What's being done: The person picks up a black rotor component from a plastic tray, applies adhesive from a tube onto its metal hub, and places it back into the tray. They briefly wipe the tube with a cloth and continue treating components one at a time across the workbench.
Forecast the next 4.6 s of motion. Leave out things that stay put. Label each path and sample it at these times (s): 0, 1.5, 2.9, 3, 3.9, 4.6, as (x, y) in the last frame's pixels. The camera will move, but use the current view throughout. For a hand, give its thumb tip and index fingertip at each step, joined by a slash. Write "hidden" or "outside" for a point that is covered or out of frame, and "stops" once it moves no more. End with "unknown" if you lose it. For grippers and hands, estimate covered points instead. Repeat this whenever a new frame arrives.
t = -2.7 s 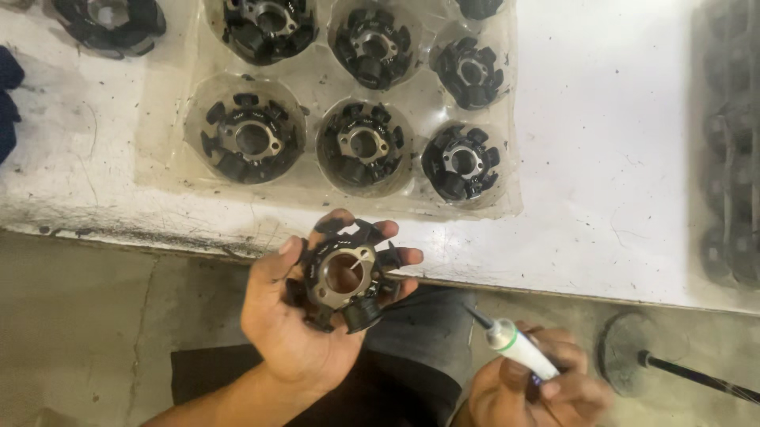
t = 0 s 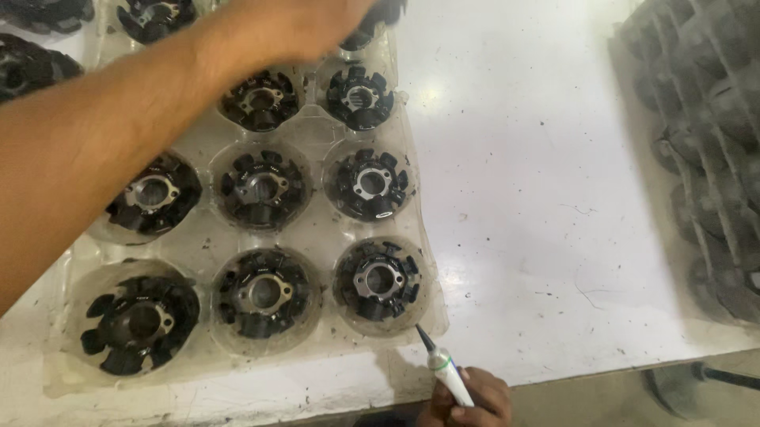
white and blue adhesive tube: (449, 375) outside outside outside outside outside
black rotor with metal hub: (380, 12) (278, 402) outside outside outside outside
left hand: (395, 3)/(352, 1) (192, 407)/(285, 317) outside/(297, 414) outside/(296, 414) outside/(272, 372) (220, 415)/(284, 369)
right hand: (449, 375)/(467, 391) outside outside outside outside outside

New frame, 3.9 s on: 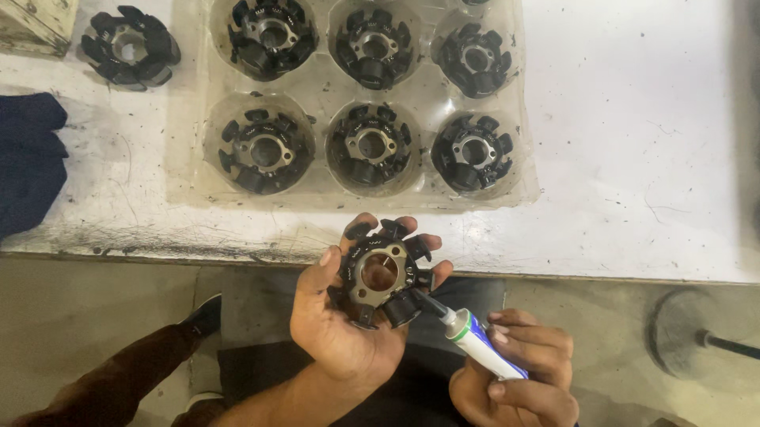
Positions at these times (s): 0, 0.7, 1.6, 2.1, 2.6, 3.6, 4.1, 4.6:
white and blue adhesive tube: (479, 344) (475, 342) (535, 262) (535, 266) (536, 271) hidden hidden hidden
clear plastic tray of rotors: (368, 65) (368, 65) (368, 65) (368, 65) (368, 65) (370, 28) (375, 23) (381, 16)
right hand: (469, 331)/(511, 374) (475, 335)/(500, 374) (534, 270)/(548, 295) (530, 269)/(544, 289) (542, 263)/(552, 279) outside unknown

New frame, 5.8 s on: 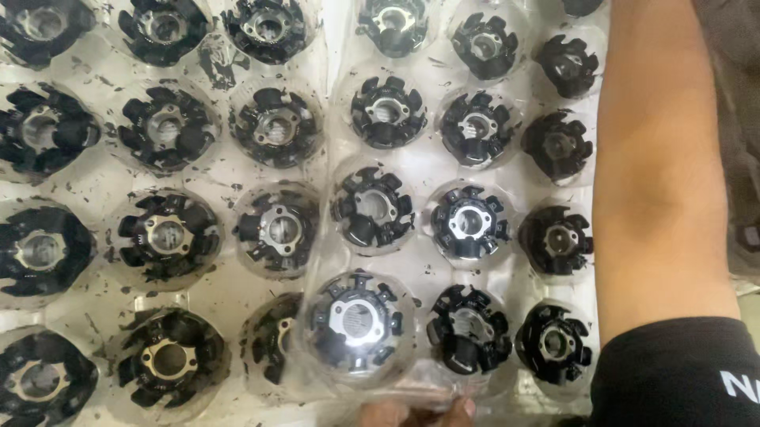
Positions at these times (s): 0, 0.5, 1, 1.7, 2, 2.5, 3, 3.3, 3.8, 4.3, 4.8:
white and blue adhesive tube: hidden hidden (392, 245) (415, 282) (376, 347) (381, 409) outside outside outside stops
clear plastic tray of rotors: (473, 154) (504, 138) (498, 149) stops
stained clear plastic tray of rotors: (160, 166) (160, 166) (179, 184) (126, 259) (86, 308) stops
black rotor with metal hub: (42, 377) (42, 377) (42, 377) (42, 377) (79, 422) outside outside outside outside outside outside
left hand: (453, 393)/(436, 369) (545, 403)/(527, 374) outside outside/(57, 420) (142, 418)/(102, 410) outside outside outside outside outside outside

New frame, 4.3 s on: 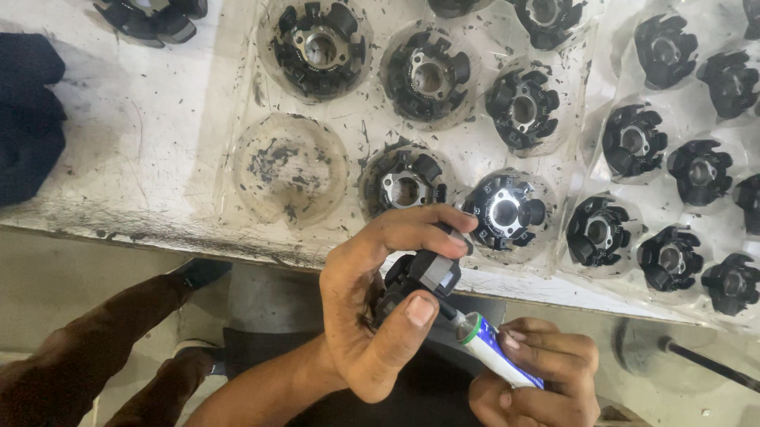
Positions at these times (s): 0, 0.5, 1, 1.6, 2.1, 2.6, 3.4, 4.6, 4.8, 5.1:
white and blue adhesive tube: (493, 351) (495, 353) (516, 353) (505, 349) (500, 349) (535, 328) (550, 310) (485, 343) stops
black rotor with metal hub: (418, 282) (414, 275) (397, 267) (400, 270) (402, 265) (294, 181) (294, 169) stops
black rotor with metal hub: (318, 49) (318, 49) (318, 49) (318, 49) (318, 49) (318, 49) (347, 101) (426, 282) (424, 279) (425, 274)
left hand: (426, 299)/(441, 245) (410, 293)/(401, 229) (330, 256)/(384, 207) (338, 247)/(396, 211) (342, 234)/(407, 215) (279, 153)/(287, 139) (363, 152)/(334, 125) (425, 300)/(452, 247) (424, 294)/(451, 246) (422, 288)/(446, 246)
right hand: (492, 347)/(512, 389) (493, 348)/(515, 384) (507, 340)/(550, 376) (499, 331)/(538, 377) (487, 341)/(529, 384) (534, 316)/(574, 357) (552, 315)/(581, 342) (483, 343)/(506, 376) (486, 345)/(506, 375) (487, 348)/(508, 376)

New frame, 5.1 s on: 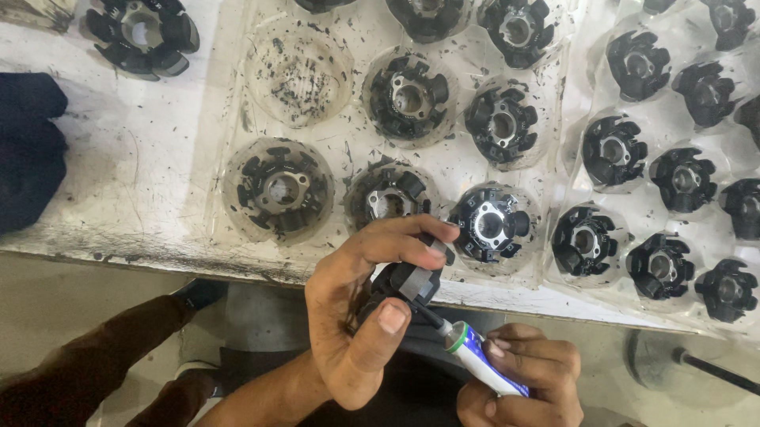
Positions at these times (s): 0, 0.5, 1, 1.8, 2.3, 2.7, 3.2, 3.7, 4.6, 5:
white and blue adhesive tube: (480, 358) (481, 362) (493, 362) (482, 352) (520, 342) (509, 327) (499, 332) (495, 330) (485, 325) (498, 324)
black rotor with metal hub: (400, 288) (393, 286) (390, 285) (387, 285) (357, 261) (295, 147) (291, 70) (292, 77) (299, 87) (299, 84)
left hand: (400, 302)/(427, 261) (345, 282)/(393, 241) (329, 259)/(386, 221) (329, 251)/(396, 224) (299, 220)/(361, 200) (267, 88)/(291, 76) outside/(287, 2) (292, 49)/(308, 19) (309, 61)/(327, 41) (423, 145)/(394, 106)
right hand: (479, 362)/(499, 390) (476, 360)/(502, 395) (477, 346)/(524, 394) (471, 344)/(503, 392) (510, 317)/(550, 351) (506, 320)/(544, 355) (495, 328)/(534, 359) (489, 327)/(526, 357) (483, 326)/(518, 353) (494, 330)/(523, 358)

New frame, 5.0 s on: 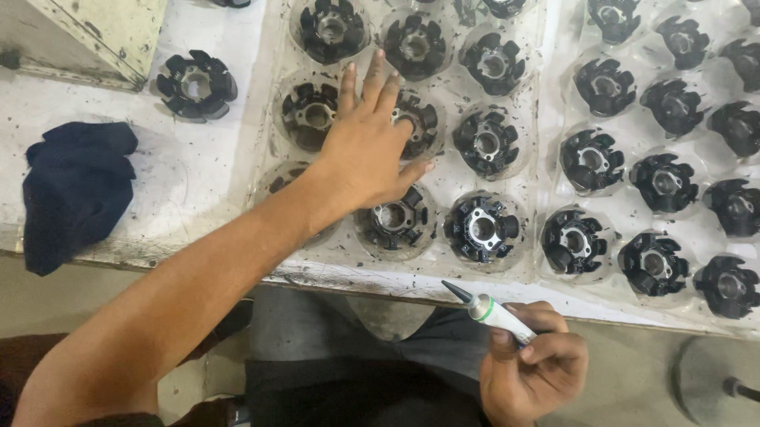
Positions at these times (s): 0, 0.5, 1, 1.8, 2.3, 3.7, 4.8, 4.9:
white and blue adhesive tube: (500, 319) (532, 296) (490, 259) (480, 305) (483, 305) (529, 300) (542, 177) (538, 169)
black rotor with metal hub: (406, 125) (401, 198) (385, 215) (407, 241) (405, 237) (382, 226) (449, 244) (461, 247)
left hand: (423, 164)/(397, 133) (420, 209)/(406, 163) (352, 206)/(390, 174) (395, 254)/(426, 227) (391, 249)/(426, 227) (320, 196)/(384, 176) (399, 247)/(419, 196) (454, 284)/(427, 198)
right hand: (496, 324)/(526, 350) (535, 305)/(559, 325) (487, 263)/(522, 283) (477, 304)/(498, 332) (482, 299)/(500, 334) (523, 306)/(561, 329) (540, 197)/(552, 194) (545, 184)/(556, 184)

